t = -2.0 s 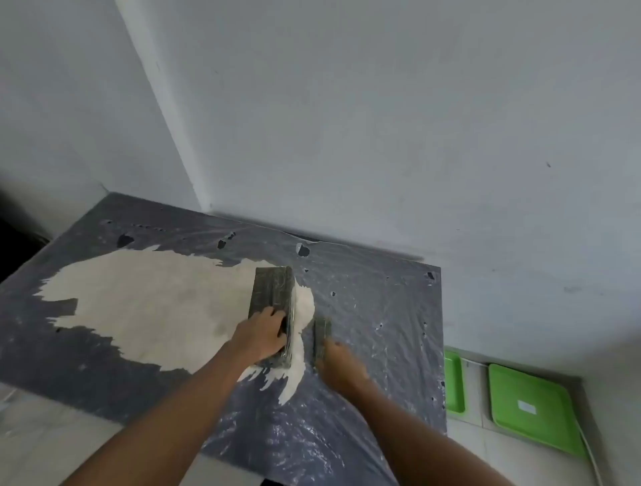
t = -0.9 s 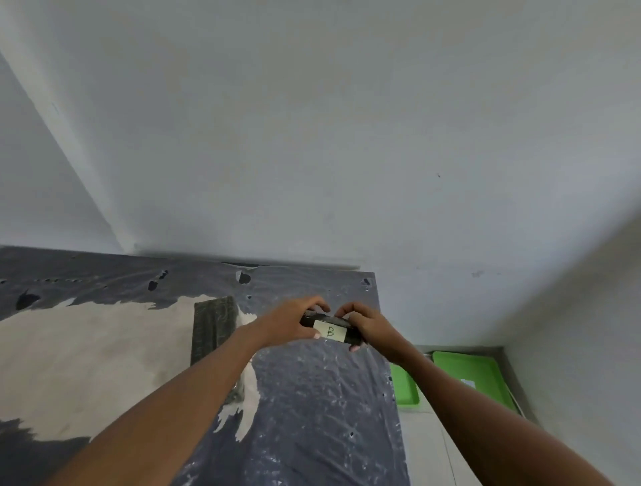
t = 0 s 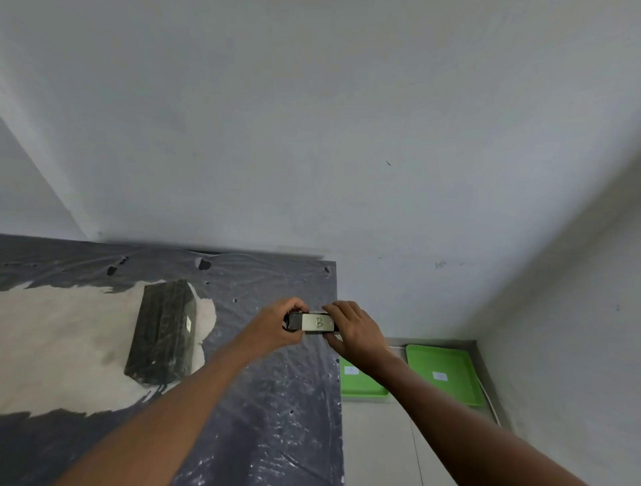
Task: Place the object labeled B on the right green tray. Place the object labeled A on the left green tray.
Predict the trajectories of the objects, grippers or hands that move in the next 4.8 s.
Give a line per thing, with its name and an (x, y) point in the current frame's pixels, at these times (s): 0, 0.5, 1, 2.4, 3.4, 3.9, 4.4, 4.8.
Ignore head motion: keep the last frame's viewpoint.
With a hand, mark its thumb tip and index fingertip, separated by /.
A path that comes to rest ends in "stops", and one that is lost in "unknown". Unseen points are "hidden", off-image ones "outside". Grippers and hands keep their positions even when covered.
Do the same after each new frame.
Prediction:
small black wrapped block labeled B: (314, 322) (380, 360) (471, 363) (446, 387) (431, 358) stops
left hand: (301, 335)/(307, 317) (362, 345)/(359, 336) (429, 351)/(423, 340) (424, 391)/(421, 380) (413, 386)/(407, 379) (426, 375)/(421, 365) (425, 380)/(422, 368) (464, 359)/(457, 341)
right hand: (327, 334)/(325, 311) (394, 376)/(390, 350) (490, 373)/(478, 352) (457, 391)/(450, 381) (443, 363)/(437, 353) (450, 373)/(447, 361) (460, 384)/(457, 371) (507, 354)/(501, 338)

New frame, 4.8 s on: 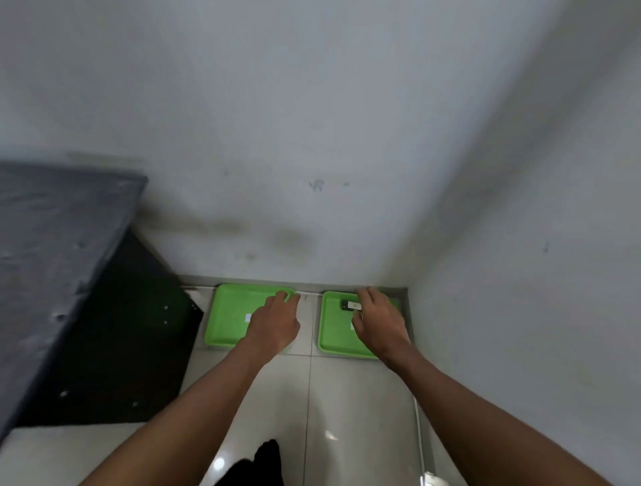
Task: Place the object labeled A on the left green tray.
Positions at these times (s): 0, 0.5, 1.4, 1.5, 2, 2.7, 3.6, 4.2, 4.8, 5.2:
left hand: (292, 317)/(296, 291) (160, 283)/(168, 237) outside outside outside outside outside outside outside outside
right hand: (359, 312)/(360, 289) (247, 277)/(253, 237) outside outside outside outside outside outside outside outside

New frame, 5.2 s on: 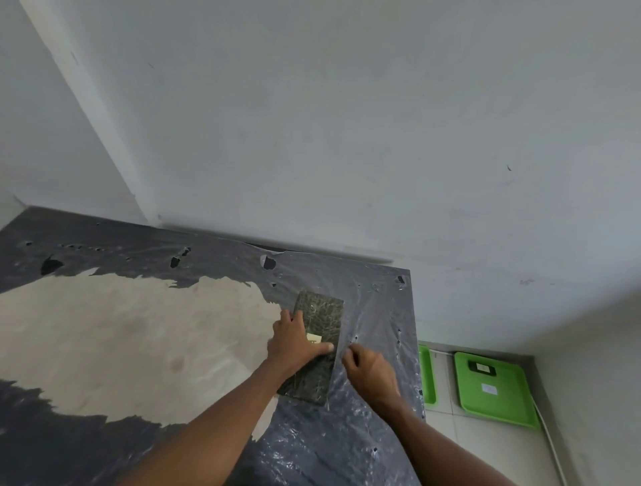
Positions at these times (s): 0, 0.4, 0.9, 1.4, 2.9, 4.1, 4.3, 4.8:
large black wrapped box labeled A: (312, 347) (325, 356) (329, 349) (385, 358) (617, 463) (453, 399) (442, 399) (425, 374)
left hand: (335, 347)/(298, 311) (327, 395)/(332, 325) (308, 380)/(311, 316) (366, 384)/(366, 318) (578, 447)/(533, 404) (446, 414)/(430, 379) (434, 415)/(430, 375) (416, 388)/(415, 357)
right hand: (348, 350)/(353, 366) (346, 337)/(345, 312) (336, 384)/(351, 322) (397, 398)/(395, 323) outside/(636, 426) (463, 418)/(465, 385) (451, 416)/(453, 383) (435, 395)/(444, 363)

